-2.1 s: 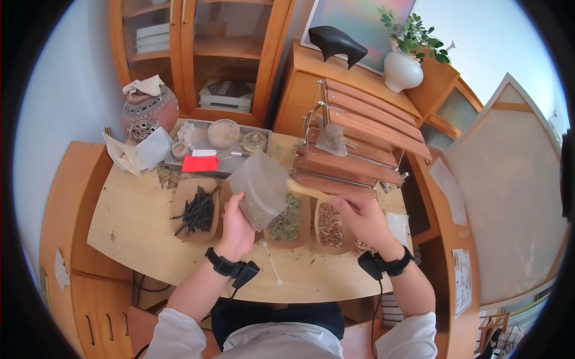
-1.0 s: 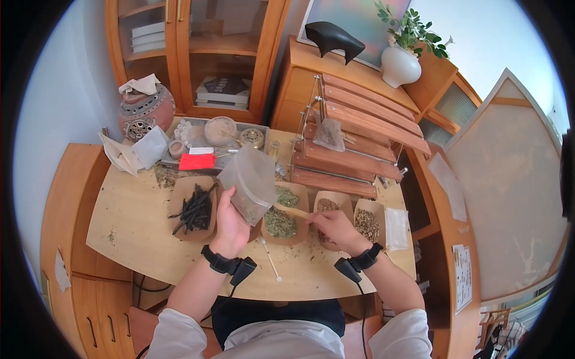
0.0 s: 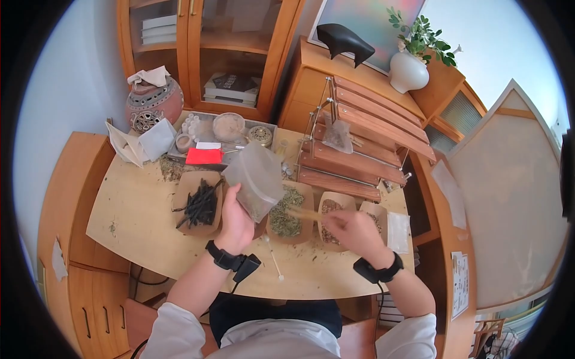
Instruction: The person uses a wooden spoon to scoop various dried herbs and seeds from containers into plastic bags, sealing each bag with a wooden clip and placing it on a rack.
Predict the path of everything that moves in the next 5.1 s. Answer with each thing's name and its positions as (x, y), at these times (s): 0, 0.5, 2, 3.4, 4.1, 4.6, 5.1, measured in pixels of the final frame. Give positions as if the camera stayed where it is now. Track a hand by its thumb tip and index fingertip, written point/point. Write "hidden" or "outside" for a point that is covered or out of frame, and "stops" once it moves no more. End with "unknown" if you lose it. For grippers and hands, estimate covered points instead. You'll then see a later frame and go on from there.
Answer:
wooden tongs: (307, 214) (301, 208) (304, 204) (298, 198) (300, 204) (321, 207) (300, 211)
right hand: (328, 222)/(330, 219) (313, 217)/(315, 216) (321, 211)/(319, 213) (308, 204)/(313, 203) (317, 205)/(316, 211) (337, 211)/(340, 212) (316, 211)/(315, 220)

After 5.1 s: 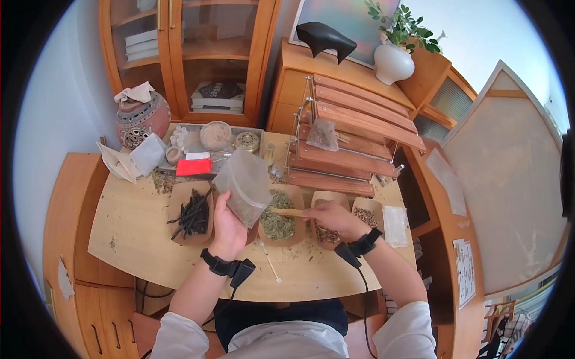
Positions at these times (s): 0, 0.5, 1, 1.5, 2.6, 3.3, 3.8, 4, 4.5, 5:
translucent plastic bag of green herbs: (243, 187) (242, 187) (255, 190) (240, 185) (240, 185) (240, 185) (249, 189) (255, 190) (241, 187) (241, 186)
wooden tongs: (291, 213) (295, 204) (285, 187) (280, 226) (301, 214) (292, 206) (298, 184) (286, 190) (290, 201) (290, 192)
right hand: (307, 212)/(307, 221) (315, 206)/(312, 215) (311, 193)/(312, 192) (298, 234)/(302, 233) (316, 216)/(318, 220) (308, 212)/(307, 212) (321, 195)/(320, 195) (308, 199)/(310, 196) (307, 206)/(312, 207) (307, 197)/(311, 199)

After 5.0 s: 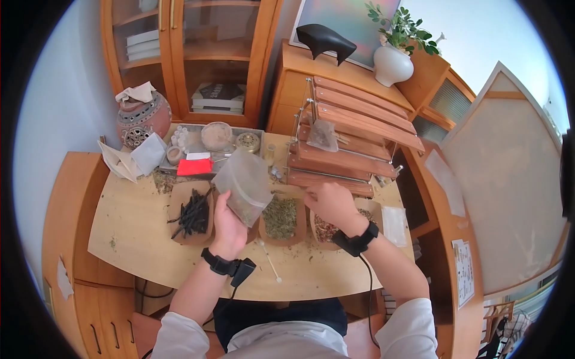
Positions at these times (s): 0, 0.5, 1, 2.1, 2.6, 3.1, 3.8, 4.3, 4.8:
wooden tongs: (291, 192) (304, 207) (287, 213) (305, 194) (293, 219) (287, 215) (284, 182) (290, 229) (294, 214)
right hand: (307, 196)/(311, 199) (319, 205)/(323, 211) (304, 219)/(305, 217) (331, 204)/(330, 205) (309, 220)/(308, 229) (303, 215)/(299, 223) (307, 194)/(309, 190) (307, 234)/(305, 228) (301, 219)/(299, 215)

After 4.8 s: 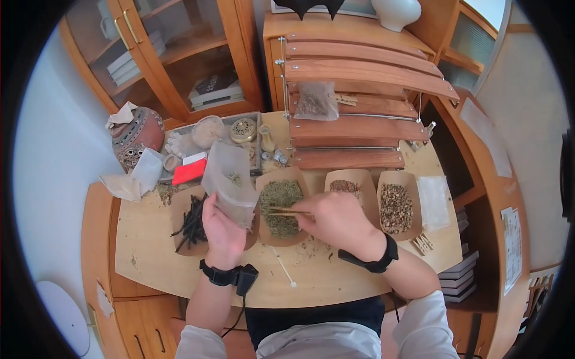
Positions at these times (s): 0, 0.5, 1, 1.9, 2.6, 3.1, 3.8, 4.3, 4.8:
translucent plastic bag of green herbs: (230, 182) (229, 183) (229, 184) (233, 184) (240, 188) (233, 186) (233, 184) (228, 185) hidden
wooden tongs: (293, 212) (302, 202) (301, 207) (298, 200) (271, 178) (302, 181) (298, 203) (294, 235) (295, 213)
left hand: (214, 193)/(226, 177) (213, 193)/(226, 179) (214, 192)/(227, 179) (216, 193)/(230, 177) (220, 196)/(238, 180) (215, 197)/(231, 181) (214, 196)/(230, 179) (210, 195)/(226, 181) unknown
right hand: (303, 217)/(301, 211) (320, 204)/(321, 204) (320, 206)/(326, 208) (316, 205)/(317, 203) (287, 198)/(294, 186) (311, 191)/(318, 187) (311, 209)/(317, 213) (311, 248)/(313, 238) (302, 228)/(306, 221)

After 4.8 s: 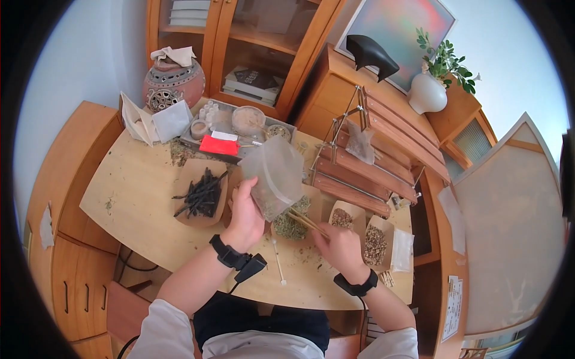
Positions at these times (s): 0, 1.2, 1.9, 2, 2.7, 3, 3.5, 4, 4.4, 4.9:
translucent plastic bag of green herbs: hidden (279, 180) (279, 178) (285, 193) (324, 282) (315, 287) (309, 288) (310, 290) stops
wooden tongs: (306, 222) (326, 188) (309, 223) (311, 231) (309, 223) stops
right hand: (317, 234)/(320, 230) (349, 209)/(346, 204) (330, 267)/(339, 251) (330, 276)/(337, 261) (347, 288)/(345, 284) (341, 291)/(341, 286) (330, 292)/(333, 286) (328, 290)/(331, 286) (331, 294)/(327, 294) (321, 290)/(327, 280)

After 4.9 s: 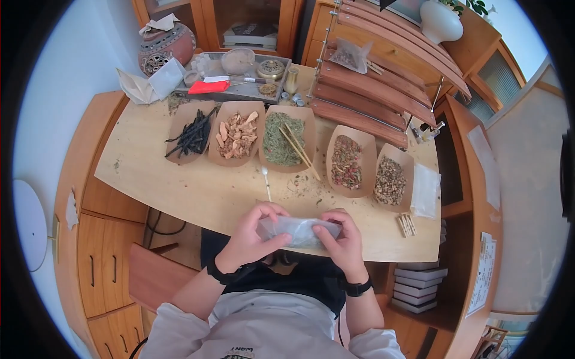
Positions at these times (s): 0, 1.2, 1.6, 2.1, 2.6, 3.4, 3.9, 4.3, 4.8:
translucent plastic bag of green herbs: (299, 232) (306, 223) (298, 217) (300, 214) (298, 213) (303, 213) (306, 215) (310, 219) (360, 182)
wooden clip: (411, 224) (411, 224) (411, 224) (414, 228) (421, 222) (358, 226) (347, 219) (337, 225) (389, 191)
left hand: (287, 236)/(280, 220) (291, 235)/(276, 196) (316, 226)/(312, 215) (310, 220)/(301, 198) (310, 222)/(301, 202) (316, 224)/(313, 208) (320, 227)/(316, 210) (321, 232)/(319, 216) (306, 221)/(316, 208)
right hand: (315, 230)/(322, 217) (334, 226)/(334, 226) (325, 228)/(327, 224) (420, 237)/(425, 230) (423, 232)/(425, 228) (360, 231)/(360, 226) (353, 225)/(350, 224) (343, 229)/(340, 223) (369, 202)/(361, 206)

